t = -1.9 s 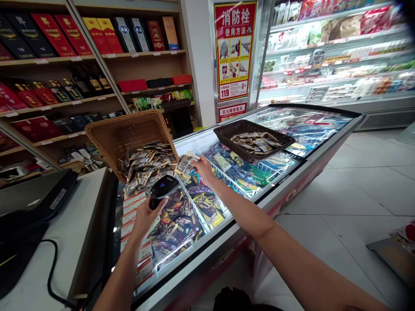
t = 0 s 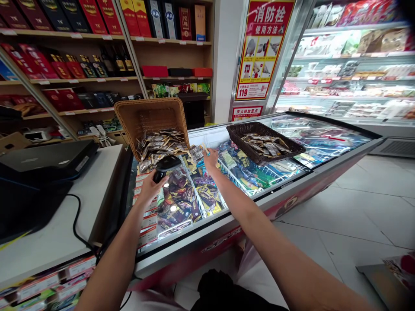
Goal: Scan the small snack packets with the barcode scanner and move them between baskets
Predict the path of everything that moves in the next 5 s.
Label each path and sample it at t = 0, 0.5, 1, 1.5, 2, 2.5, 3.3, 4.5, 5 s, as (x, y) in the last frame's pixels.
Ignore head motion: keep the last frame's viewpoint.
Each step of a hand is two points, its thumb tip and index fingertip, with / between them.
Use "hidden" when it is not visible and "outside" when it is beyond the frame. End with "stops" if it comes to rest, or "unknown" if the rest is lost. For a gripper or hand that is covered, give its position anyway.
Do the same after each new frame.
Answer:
black handheld barcode scanner: (166, 166) (168, 159) (171, 161) (170, 160) (168, 160) (172, 161) (176, 163) (175, 161) (170, 160)
left hand: (171, 179)/(164, 176) (174, 169)/(167, 169) (177, 174)/(169, 173) (177, 173)/(168, 172) (176, 171)/(168, 170) (179, 172)/(172, 172) stops
right hand: (204, 151)/(205, 151) (206, 147)/(205, 148) (203, 147)/(203, 149) (214, 143)/(213, 144) (223, 137)/(225, 137) (200, 153)/(206, 151) (203, 151)/(210, 150) unknown

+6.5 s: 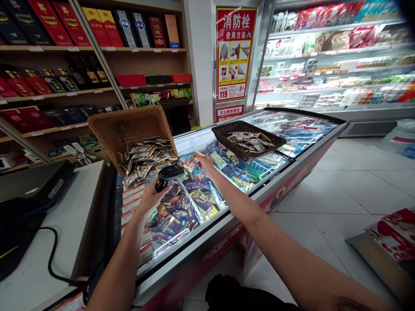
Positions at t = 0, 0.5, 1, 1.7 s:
black handheld barcode scanner: (169, 175) (164, 173) (129, 170) (120, 172)
small snack packet: (190, 161) (212, 145) hidden hidden
left hand: (175, 187)/(167, 187) (171, 184)/(164, 185) (142, 176)/(135, 182) (134, 177)/(128, 182)
right hand: (195, 154)/(197, 158) (212, 142)/(213, 143) (201, 148)/(203, 146) unknown

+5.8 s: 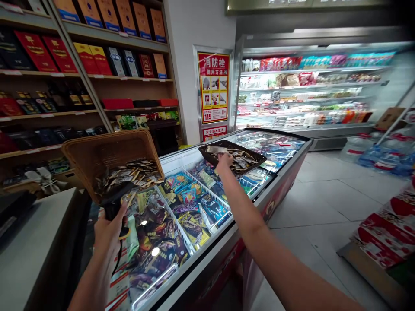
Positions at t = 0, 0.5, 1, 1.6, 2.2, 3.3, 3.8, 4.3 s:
black handheld barcode scanner: (115, 197) (61, 217) (104, 200) (157, 200) (155, 198) hidden (121, 200) (155, 198)
small snack packet: hidden (135, 200) (160, 193) (187, 185) (187, 180) hidden hidden hidden
small snack packet: hidden hidden hidden hidden hidden hidden (173, 188) (184, 179)
left hand: (130, 203)/(122, 208) (78, 214)/(76, 224) (120, 204)/(114, 211) (164, 212)/(156, 214) (161, 211)/(153, 212) unknown
right hand: (223, 155)/(223, 153) (139, 199)/(143, 203) unknown

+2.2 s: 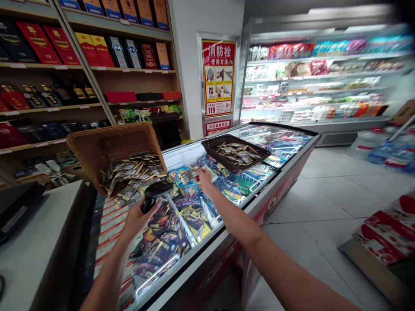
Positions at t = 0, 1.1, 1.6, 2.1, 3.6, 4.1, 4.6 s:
black handheld barcode scanner: (156, 192) hidden (123, 194) (156, 192) (116, 192) (74, 206) (104, 197)
small snack packet: hidden hidden (175, 182) (186, 174) (224, 150) hidden hidden
small snack packet: hidden hidden hidden hidden hidden (125, 204) (159, 198)

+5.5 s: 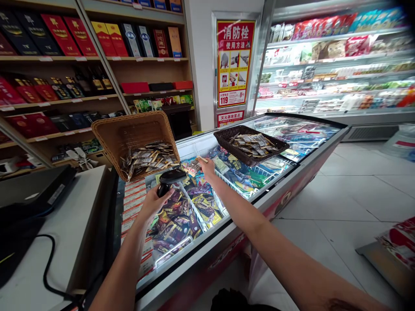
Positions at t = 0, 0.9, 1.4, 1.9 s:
black handheld barcode scanner: (170, 179) (153, 177) (143, 177) (132, 177)
small snack packet: hidden hidden (153, 159) (168, 158)
left hand: (178, 190)/(170, 193) (164, 183)/(156, 189) unknown

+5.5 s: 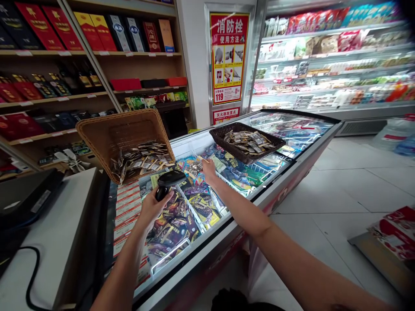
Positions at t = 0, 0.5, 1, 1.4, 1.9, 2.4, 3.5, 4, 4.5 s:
black handheld barcode scanner: (169, 181) (167, 180) (131, 179) (118, 183) (121, 183) (157, 180) (166, 179) (148, 179) hidden
small snack packet: hidden hidden hidden hidden (156, 160) (196, 165) (199, 161) (225, 135) hidden
left hand: (177, 193)/(169, 195) (174, 191)/(166, 192) (145, 183)/(138, 189) (133, 185)/(128, 193) (135, 185)/(131, 191) (167, 188)/(160, 192) (174, 190)/(167, 192) (157, 186)/(151, 192) unknown

